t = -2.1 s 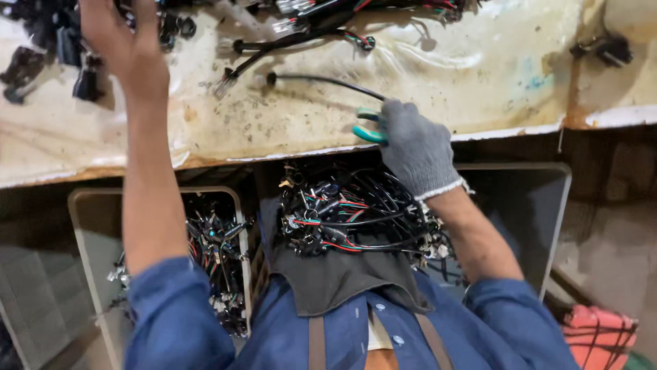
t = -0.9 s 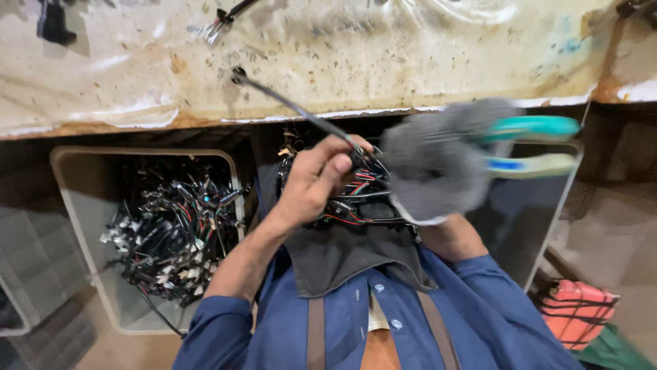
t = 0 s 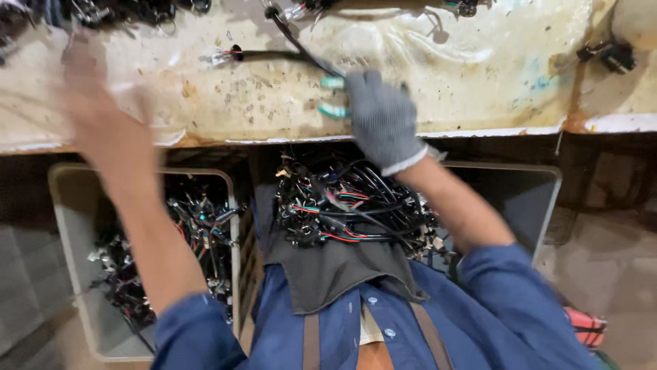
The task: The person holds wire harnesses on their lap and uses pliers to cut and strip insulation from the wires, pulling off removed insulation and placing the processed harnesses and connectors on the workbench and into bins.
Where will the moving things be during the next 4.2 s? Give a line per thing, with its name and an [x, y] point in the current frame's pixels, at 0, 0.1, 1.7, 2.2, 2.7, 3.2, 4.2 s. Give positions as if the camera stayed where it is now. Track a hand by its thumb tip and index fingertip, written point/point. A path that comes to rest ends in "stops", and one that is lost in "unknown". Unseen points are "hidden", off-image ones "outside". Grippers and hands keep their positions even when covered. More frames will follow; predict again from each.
teal-handled pliers: [337, 98] [342, 108] [491, 187] [519, 184] [358, 124] [369, 118] [374, 219]
black wire harness: [303, 49] [304, 71] [303, 125] [316, 130] hidden hidden hidden
black wire harness: [287, 56] [294, 64] [314, 80] [314, 80] [322, 66] [326, 56] [327, 92]
black ignition switch barrel: [75, 49] [75, 49] [337, 195] [341, 211] hidden hidden hidden
black ignition switch barrel: hidden hidden hidden hidden hidden [216, 22] [335, 178]
left hand: [164, 113]/[106, 57] [106, 72]/[42, 21] [354, 192]/[358, 174] [362, 207]/[347, 136] [270, 66]/[259, 55] [223, 25]/outside [347, 181]/[355, 164]
right hand: [350, 99]/[349, 77] [358, 106]/[357, 85] [396, 192]/[397, 176] [416, 172]/[411, 156] [364, 132]/[364, 112] [366, 120]/[381, 104] [367, 197]/[363, 189]

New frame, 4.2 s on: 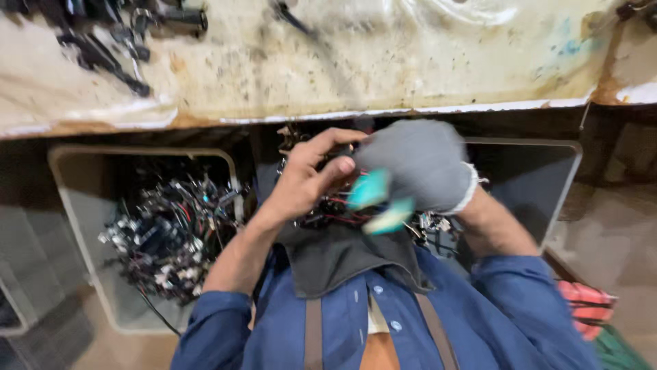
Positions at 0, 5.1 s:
teal-handled pliers: [380, 200] [398, 49]
left hand: [351, 160]/[360, 141] [412, 7]/outside
right hand: [373, 176]/[369, 168] [414, 52]/[414, 27]

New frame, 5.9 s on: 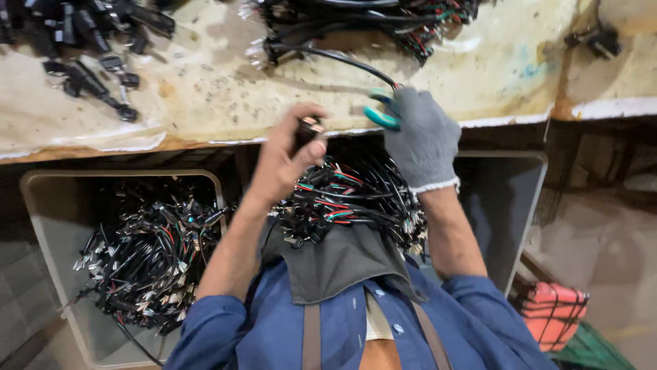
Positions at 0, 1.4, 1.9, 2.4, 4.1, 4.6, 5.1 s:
teal-handled pliers: [384, 111] [471, 163] [448, 54] [394, 107] hidden [392, 110] [398, 99]
black wire harness: [341, 58] [289, 149] hidden hidden hidden hidden hidden
black wire harness: hidden hidden hidden [351, 59] [365, 200] hidden hidden
black ignition switch barrel: [307, 134] [337, 192] hidden hidden hidden hidden hidden
left hand: [323, 149]/[321, 121] [355, 204]/[355, 165] [297, 191]/[306, 157] unknown
right hand: [389, 115]/[398, 102] [367, 155]/[374, 142] [442, 39]/[449, 45] [400, 106]/[417, 84] [485, 36]/[487, 37] [394, 112]/[400, 93] [390, 104]/[399, 90]

